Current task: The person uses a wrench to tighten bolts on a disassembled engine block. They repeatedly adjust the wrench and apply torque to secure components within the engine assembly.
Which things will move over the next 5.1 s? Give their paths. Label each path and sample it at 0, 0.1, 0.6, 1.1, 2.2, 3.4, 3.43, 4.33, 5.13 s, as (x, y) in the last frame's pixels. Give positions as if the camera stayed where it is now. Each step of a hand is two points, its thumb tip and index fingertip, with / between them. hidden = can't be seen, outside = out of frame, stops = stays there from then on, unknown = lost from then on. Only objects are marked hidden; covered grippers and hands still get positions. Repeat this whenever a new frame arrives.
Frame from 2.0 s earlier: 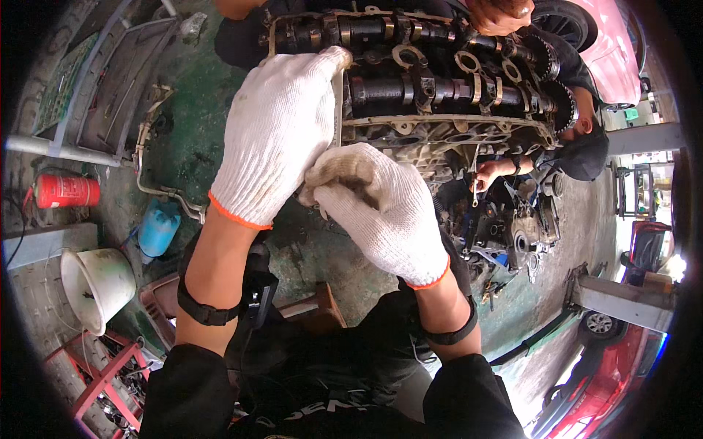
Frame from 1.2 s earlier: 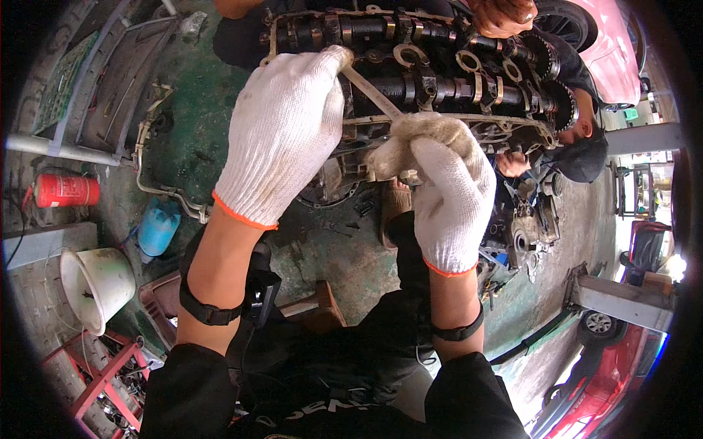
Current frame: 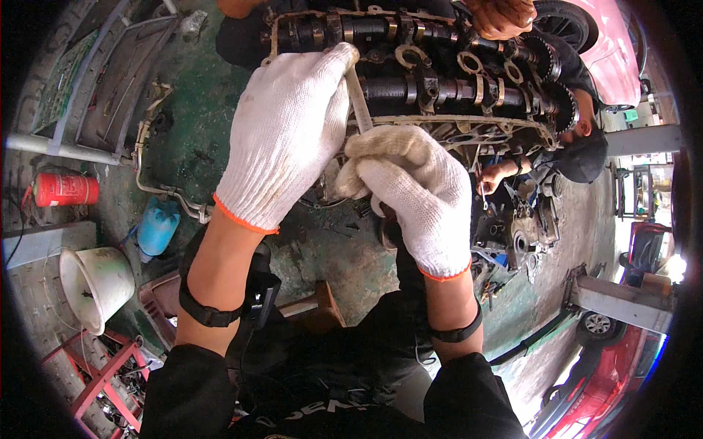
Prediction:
silver combination wrench: (365, 125) (371, 122) (399, 115) (346, 130) (397, 116) (369, 124) (372, 123) (359, 132) (354, 129)
right hand: (367, 165)/(354, 143) (382, 157)/(367, 136) (433, 133)/(409, 116) (337, 178)/(326, 158) (426, 137)/(408, 118) (380, 170)/(359, 148) (387, 166)/(365, 144) (359, 186)/(343, 170) (358, 184)/(336, 168)

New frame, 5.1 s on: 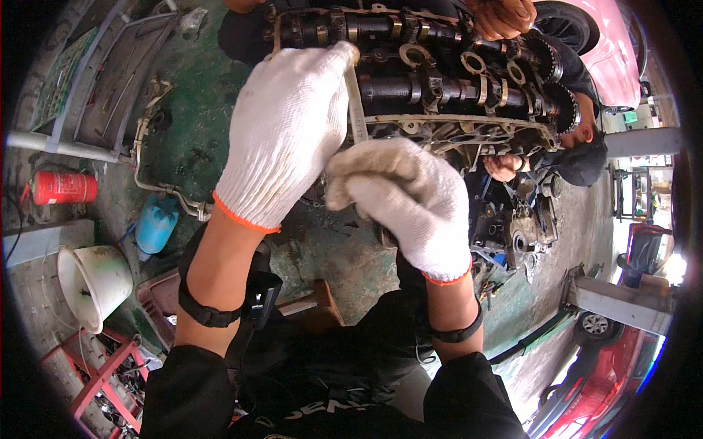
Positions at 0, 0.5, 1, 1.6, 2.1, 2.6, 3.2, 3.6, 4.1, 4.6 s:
silver combination wrench: (358, 127) (405, 113) (344, 131) (402, 115) (361, 126) (372, 125) (417, 104) (424, 95) stops
right hand: (362, 183)/(339, 166) (437, 133)/(417, 121) (324, 198)/(322, 180) (448, 132)/(428, 116) (366, 173)/(351, 151) (355, 178)/(334, 171) (458, 125)/(438, 99) (474, 120)/(455, 99) (476, 122)/(461, 101) (469, 119)/(450, 102)

